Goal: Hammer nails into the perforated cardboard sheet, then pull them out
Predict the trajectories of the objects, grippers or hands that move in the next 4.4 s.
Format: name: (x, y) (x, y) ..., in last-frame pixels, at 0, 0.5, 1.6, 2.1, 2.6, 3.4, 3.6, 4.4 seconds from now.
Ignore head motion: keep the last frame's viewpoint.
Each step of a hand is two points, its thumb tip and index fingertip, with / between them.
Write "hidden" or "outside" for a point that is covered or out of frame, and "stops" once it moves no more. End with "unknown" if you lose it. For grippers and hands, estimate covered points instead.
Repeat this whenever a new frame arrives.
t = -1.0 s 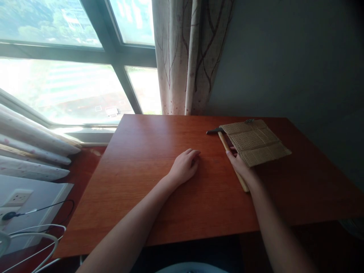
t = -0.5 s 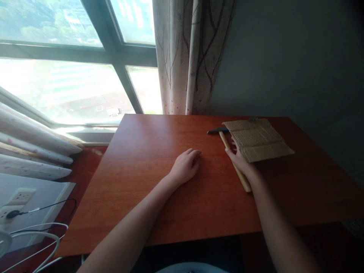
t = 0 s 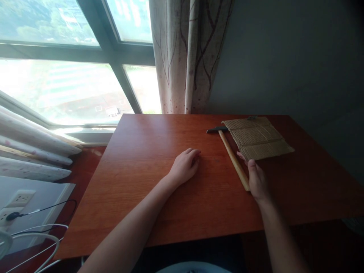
left hand: (196, 161)/(201, 155) (196, 160)/(202, 155) (198, 166)/(201, 164) stops
right hand: (250, 162)/(238, 155) (243, 157)/(235, 160) (193, 152)/(184, 155) stops

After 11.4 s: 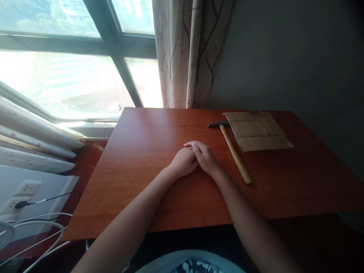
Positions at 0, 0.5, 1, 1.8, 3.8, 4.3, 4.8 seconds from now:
perforated cardboard sheet: (258, 131) (258, 131) (258, 131) (258, 131) (258, 131) (258, 131) (242, 132)
wooden-handled hammer: (233, 149) (233, 149) (233, 149) (233, 149) hidden (133, 169) (133, 169)
left hand: (198, 158)/(202, 155) (197, 159)/(201, 156) (202, 154)/(204, 153) (230, 129)/(232, 133) unknown
right hand: (193, 144)/(184, 148) (194, 144)/(185, 147) (268, 134)/(259, 130) (293, 129)/(288, 132) unknown

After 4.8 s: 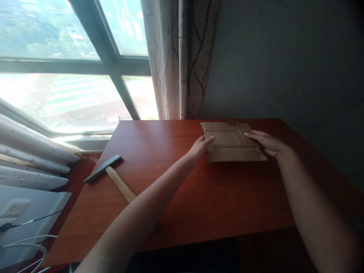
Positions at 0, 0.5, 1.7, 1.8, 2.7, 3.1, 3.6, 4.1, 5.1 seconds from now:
perforated cardboard sheet: (232, 142) (193, 160) (186, 161) stops
small dark nail: hidden hidden hidden hidden hidden hidden hidden (180, 130) (137, 168)
left hand: (218, 139)/(218, 137) (159, 165)/(157, 157) (182, 136)/(184, 135) (182, 135)/(183, 136) (183, 130)/(182, 131) (183, 130)/(182, 134) (180, 133)/(183, 133) (179, 130)/(180, 132) (141, 168)/(140, 169)
right hand: (244, 135)/(240, 134) (209, 143)/(208, 135) (191, 149)/(182, 144) (191, 148)/(182, 144) (191, 148)/(184, 144) (189, 147)/(183, 144) (186, 146)/(181, 142) (188, 146)/(180, 142) (189, 146)/(181, 143)

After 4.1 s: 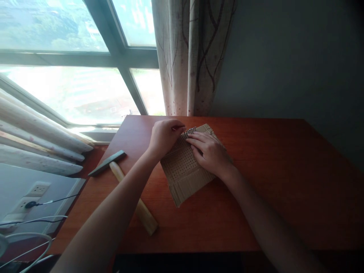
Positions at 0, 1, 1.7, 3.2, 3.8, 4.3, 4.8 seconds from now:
small dark nail: (185, 128) (139, 165) (139, 166) hidden hidden hidden (139, 167)
small dark nail: hidden hidden hidden (185, 132) (180, 112) (140, 164) hidden
left hand: (184, 128)/(185, 130) (142, 166)/(142, 166) (141, 166)/(141, 166) (184, 132)/(184, 131) (174, 105)/(175, 109) (142, 165)/(142, 163) (138, 156)/(139, 152)

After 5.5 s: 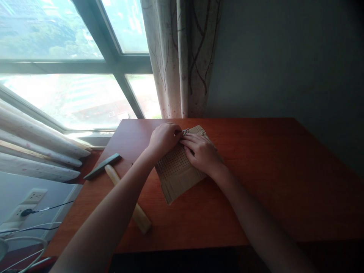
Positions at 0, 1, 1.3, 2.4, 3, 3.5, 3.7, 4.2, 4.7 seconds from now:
small dark nail: (182, 133) (132, 166) (132, 166) (132, 166) hidden hidden hidden hidden (129, 172)
small dark nail: hidden hidden hidden hidden hidden hidden (180, 133) (175, 117) (132, 161)
left hand: (180, 134)/(181, 135) (132, 166)/(127, 170) (133, 167)/(127, 171) (135, 168)/(130, 173) (134, 165)/(129, 167) (161, 142)/(161, 141) (177, 134)/(178, 133) (171, 112)/(171, 114) (132, 160)/(130, 160)

